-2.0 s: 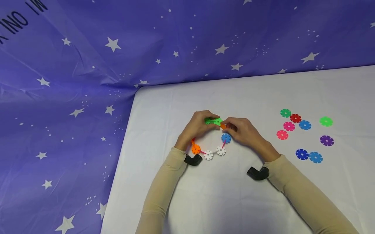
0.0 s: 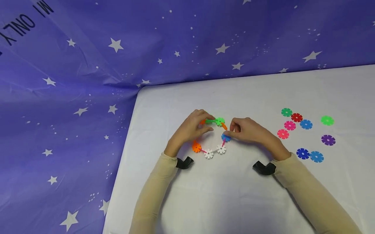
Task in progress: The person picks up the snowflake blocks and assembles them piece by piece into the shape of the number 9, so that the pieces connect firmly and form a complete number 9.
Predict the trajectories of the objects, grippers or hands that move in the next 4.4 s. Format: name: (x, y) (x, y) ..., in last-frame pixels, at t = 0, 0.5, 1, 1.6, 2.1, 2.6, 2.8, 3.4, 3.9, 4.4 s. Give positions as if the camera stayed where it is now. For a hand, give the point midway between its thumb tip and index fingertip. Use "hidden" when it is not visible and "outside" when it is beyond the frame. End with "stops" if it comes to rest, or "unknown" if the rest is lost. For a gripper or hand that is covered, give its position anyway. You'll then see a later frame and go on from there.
multicolored snowflake block assembly: (210, 137) (210, 138) (216, 141) (215, 142) (215, 141) (216, 141) (216, 141) (217, 141) (216, 141) (219, 138)
left hand: (213, 125) (211, 123) (213, 126) (216, 127) (218, 128) (219, 128) (219, 126) (209, 130) (206, 133) (205, 132)
right hand: (228, 133) (226, 137) (226, 132) (226, 128) (223, 128) (223, 128) (222, 127) (225, 126) (228, 135) (228, 124)

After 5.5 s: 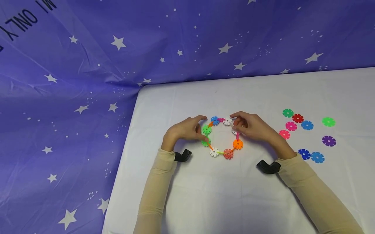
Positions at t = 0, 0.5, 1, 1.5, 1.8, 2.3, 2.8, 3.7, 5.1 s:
teal green snowflake block: (288, 113) (288, 113) (288, 113) (289, 113) (289, 114) (246, 121) (239, 123) stops
left hand: (207, 129) (224, 121) (231, 122) stops
right hand: (232, 123) (255, 115) (292, 112) (289, 114) (290, 114) (248, 118) (239, 124) (238, 124) (284, 115)

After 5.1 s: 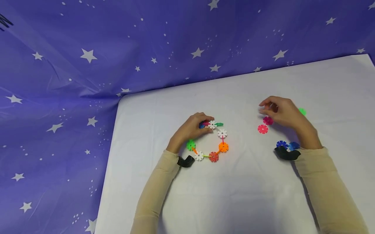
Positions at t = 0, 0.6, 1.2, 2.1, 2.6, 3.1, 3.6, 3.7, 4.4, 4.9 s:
red snowflake block: hidden (276, 113) (249, 115) (230, 124) stops
magenta snowflake block: (268, 120) (268, 120) (268, 120) (268, 120) (268, 120) (268, 120) (268, 120) (268, 120) (265, 121) (255, 117)
left hand: (213, 125) (218, 123) (217, 127) (218, 127) (218, 126) (219, 127) (218, 127) (218, 127) (225, 125) (227, 124)
right hand: (260, 111) (274, 113) (248, 113) (230, 122) (228, 123) (227, 124) (257, 113) (267, 115) (268, 120) (259, 119)

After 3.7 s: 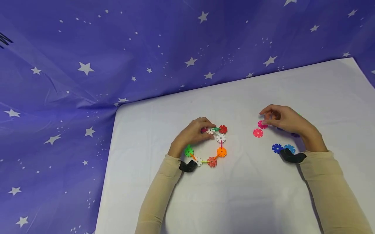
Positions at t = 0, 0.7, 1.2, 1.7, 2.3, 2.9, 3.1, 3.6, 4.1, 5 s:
magenta snowflake block: (262, 124) (260, 124) (250, 122) (231, 128) stops
left hand: (215, 132) (221, 131) (223, 129) (223, 129) (221, 132) (220, 132) (219, 132) (220, 131) (221, 131) (211, 131)
right hand: (261, 119) (262, 124) (253, 123) (234, 128) (233, 128) (232, 128) (230, 129) stops

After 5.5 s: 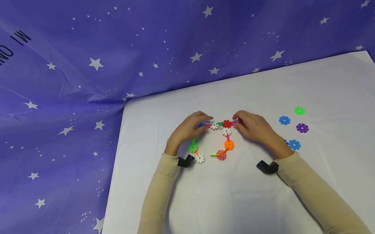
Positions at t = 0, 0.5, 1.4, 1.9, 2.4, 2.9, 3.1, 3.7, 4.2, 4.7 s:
left hand: (210, 125) (200, 161) (202, 157) (202, 157) (202, 157) (202, 157) (202, 157) (202, 156) (224, 127) (236, 127)
right hand: (234, 123) (214, 157) (211, 157) (212, 157) (211, 157) (210, 156) (212, 157) (211, 154) (276, 118) (280, 118)

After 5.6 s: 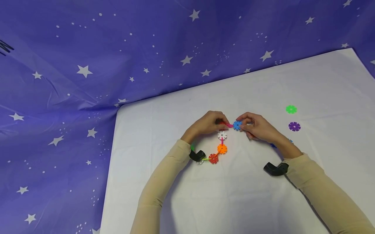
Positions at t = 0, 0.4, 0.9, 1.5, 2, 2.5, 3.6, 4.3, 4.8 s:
coral pink snowflake block: hidden hidden hidden (253, 130) (248, 126) (241, 130) (239, 128) (238, 125) (238, 124)
left hand: (228, 127) (227, 128) (229, 127) (226, 126) (216, 127) (231, 128) (234, 128) (232, 123) (232, 120)
right hand: (238, 124) (236, 125) (238, 123) (252, 130) (249, 125) (241, 130) (238, 130) (290, 107) (291, 108)

